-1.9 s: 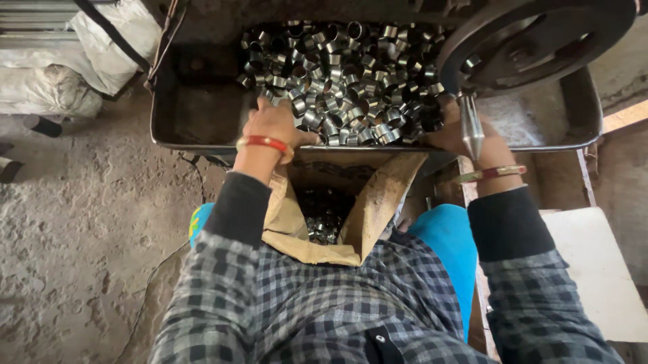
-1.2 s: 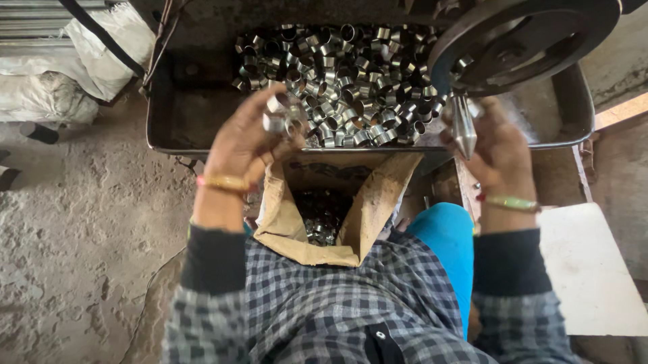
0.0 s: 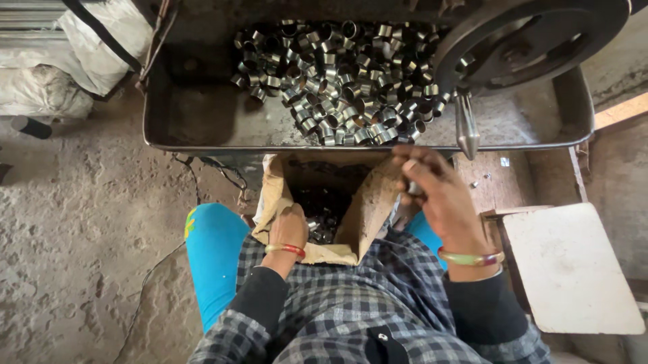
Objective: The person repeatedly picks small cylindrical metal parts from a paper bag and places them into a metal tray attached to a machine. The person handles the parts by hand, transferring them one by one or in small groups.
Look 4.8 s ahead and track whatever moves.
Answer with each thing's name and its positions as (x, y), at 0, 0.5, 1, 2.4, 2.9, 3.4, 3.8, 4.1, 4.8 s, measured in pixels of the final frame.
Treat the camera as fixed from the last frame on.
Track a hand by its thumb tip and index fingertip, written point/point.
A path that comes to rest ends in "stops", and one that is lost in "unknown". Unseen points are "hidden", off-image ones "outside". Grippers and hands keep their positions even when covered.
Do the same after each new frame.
handful of shiny metal rings: hidden hidden (431, 121) (388, 204) (381, 229) (379, 228) (374, 226) (380, 222) (382, 222)
handful of shiny metal rings: hidden hidden hidden hidden hidden (295, 107) (294, 139) (326, 172) hidden
left hand: (300, 218)/(299, 215) (299, 140)/(305, 125) (277, 100)/(266, 85) (321, 156)/(311, 148) (331, 141)/(302, 91) (307, 123)/(299, 93) (278, 132)/(293, 107) (308, 191)/(317, 142) (317, 135)/(311, 111)
right hand: (411, 166)/(403, 153) (417, 111)/(441, 93) (424, 124)/(435, 107) (408, 177)/(380, 178) (403, 201)/(375, 204) (402, 206)/(375, 202) (401, 199)/(368, 198) (402, 201)/(375, 196) (409, 195)/(376, 196)

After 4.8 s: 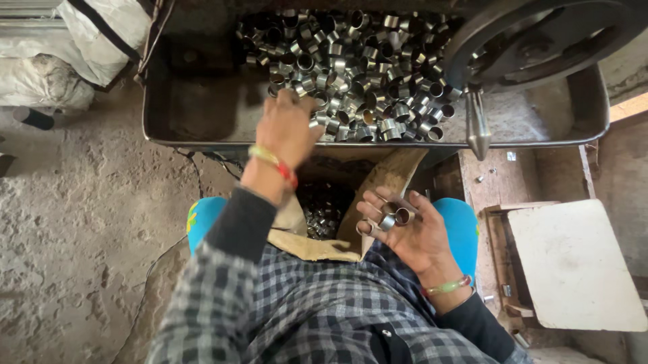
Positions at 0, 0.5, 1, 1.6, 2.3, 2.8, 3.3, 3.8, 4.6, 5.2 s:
handful of shiny metal rings: (386, 218) (382, 218) (388, 214) (371, 209) (395, 213) (395, 199) hidden hidden hidden hidden
handful of shiny metal rings: hidden (321, 114) (332, 196) (353, 242) (365, 236) (366, 221) hidden hidden hidden hidden
handful of shiny metal rings: hidden hidden hidden hidden hidden hidden hidden (308, 87) (311, 99) (338, 212)
handful of shiny metal rings: hidden hidden hidden hidden hidden hidden hidden hidden (500, 99) (457, 154)
left hand: (321, 130)/(315, 106) (314, 110)/(319, 98) (317, 187)/(334, 174) (361, 218)/(372, 215) (382, 251)/(384, 225) (373, 235)/(368, 213) (339, 185)/(341, 170) (315, 106)/(315, 66) (306, 106)/(312, 78) (334, 213)/(342, 196)
right hand: (414, 191)/(380, 192) (407, 202)/(379, 188) (404, 209)/(382, 187) (372, 218)/(355, 194) (397, 216)/(379, 202) (401, 197)/(386, 186) (449, 139)/(459, 121) (422, 134)/(442, 103) (524, 88)/(513, 84) (477, 142)/(457, 129)

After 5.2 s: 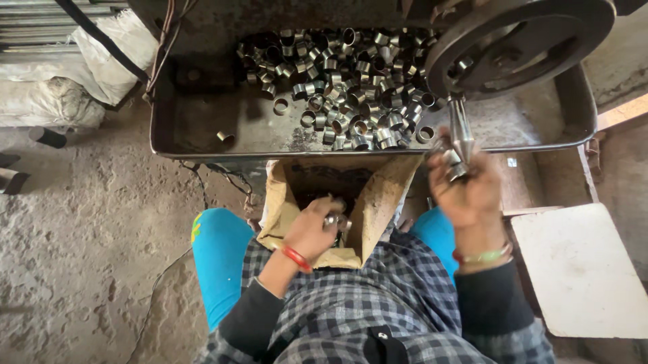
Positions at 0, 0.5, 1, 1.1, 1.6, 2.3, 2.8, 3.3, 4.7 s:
handful of shiny metal rings: (452, 162) (357, 218) (403, 191) (385, 203) hidden hidden hidden hidden hidden
handful of shiny metal rings: hidden hidden hidden hidden hidden (415, 117) (385, 182) hidden hidden
left hand: (334, 221)/(341, 205) (332, 196)/(359, 199) (351, 214)/(352, 199) (360, 224)/(346, 196) (338, 210)/(336, 197) (337, 219)/(346, 211) (339, 214)/(353, 207) (283, 172)/(285, 164) (279, 123)/(303, 116)
right hand: (470, 149)/(451, 137) (377, 206)/(358, 199) (424, 183)/(398, 167) (408, 199)/(382, 175) (403, 149)/(415, 122) (420, 101)/(417, 93) (409, 156)/(376, 159) (418, 134)/(434, 109) (470, 117)/(445, 118)

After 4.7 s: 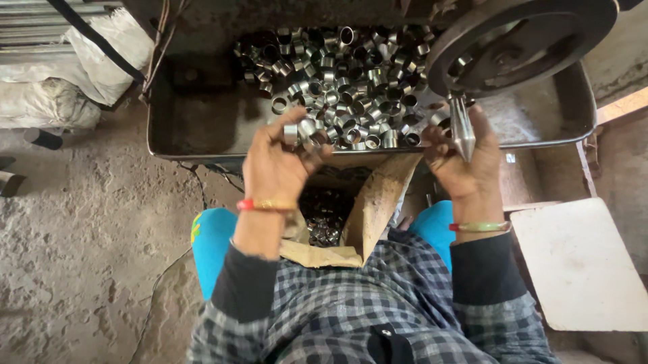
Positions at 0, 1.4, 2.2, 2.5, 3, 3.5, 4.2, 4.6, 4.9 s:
handful of shiny metal rings: hidden hidden (324, 147) (336, 196) hidden hidden hidden hidden hidden
handful of shiny metal rings: hidden hidden hidden hidden hidden (339, 100) (325, 124) (342, 173) (338, 190)
handful of shiny metal rings: hidden hidden hidden hidden hidden hidden (470, 118) (478, 122) (438, 165)
left hand: (278, 123)/(302, 115) (319, 144)/(317, 123) (313, 157)/(320, 127) (320, 189)/(338, 164) (331, 197)/(331, 180) (366, 140)/(354, 109) (307, 110)/(317, 103) (314, 167)/(334, 152) (312, 176)/(331, 169)
right hand: (472, 114)/(446, 116) (451, 107)/(454, 96) (459, 106)/(453, 103) (369, 168)/(363, 163) (427, 124)/(443, 103) (408, 144)/(421, 95) (475, 97)/(462, 93) (486, 107)/(465, 106) (457, 142)/(418, 134)

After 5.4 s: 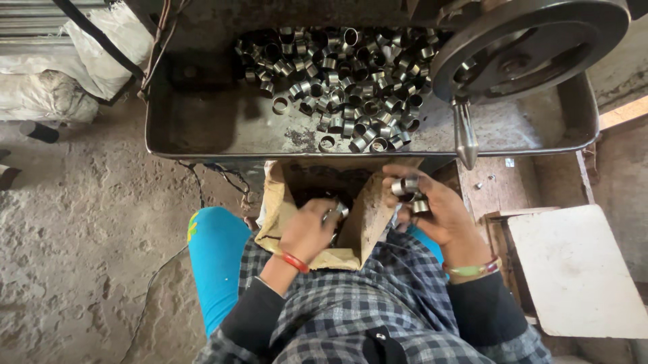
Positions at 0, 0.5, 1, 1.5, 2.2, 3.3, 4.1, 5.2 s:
handful of shiny metal rings: (409, 194) (405, 214) (391, 212) (380, 223) (375, 223) (437, 220) (416, 236) (372, 227)
handful of shiny metal rings: hidden hidden hidden (383, 127) (335, 179) hidden hidden hidden
handful of shiny metal rings: hidden hidden hidden hidden hidden hidden (322, 82) (339, 189)
left hand: (332, 215)/(334, 210) (319, 222)/(324, 212) (359, 169)/(357, 164) (393, 140)/(380, 118) (309, 148)/(341, 146) (372, 148)/(359, 110) (307, 76)/(309, 55) (327, 190)/(337, 167)
right hand: (414, 176)/(388, 171) (417, 211)/(403, 195) (426, 188)/(388, 187) (422, 194)/(375, 198) (395, 203)/(362, 200) (445, 201)/(433, 196) (419, 215)/(409, 212) (367, 216)/(356, 211)

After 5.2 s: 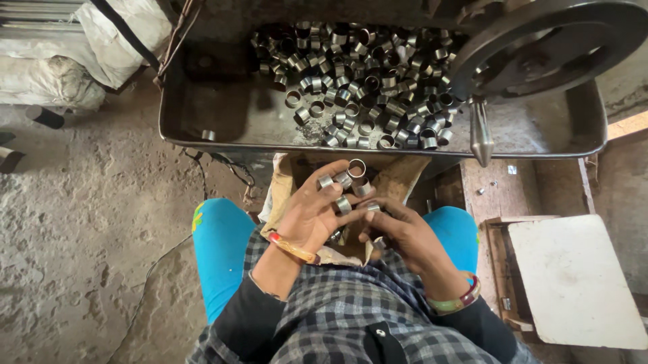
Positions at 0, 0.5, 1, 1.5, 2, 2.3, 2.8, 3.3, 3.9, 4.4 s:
handful of shiny metal rings: (376, 224) (406, 237) (391, 214) (405, 188) (404, 213) (397, 228) (411, 245) (395, 238) (392, 242) (418, 228)
handful of shiny metal rings: (345, 184) (325, 216) (334, 211) (346, 223) (350, 219) hidden hidden hidden hidden hidden
handful of shiny metal rings: hidden hidden hidden hidden hidden hidden (354, 85) (329, 113) (337, 205) (338, 231)
left hand: (334, 185)/(344, 163) (329, 214)/(324, 191) (335, 197)/(348, 197) (333, 196)/(356, 206) (367, 227)/(359, 202) (390, 156)/(385, 125) (362, 119)/(357, 85) (315, 96)/(329, 88) (327, 184)/(330, 185) (320, 191)/(333, 203)
right hand: (371, 213)/(360, 208) (408, 216)/(393, 214) (400, 201)/(383, 197) (409, 190)/(395, 183) (427, 199)/(410, 199) (398, 210)/(382, 218) (408, 226)/(391, 233) (396, 224)/(379, 229) (393, 225)/(375, 231) (423, 212)/(410, 212)

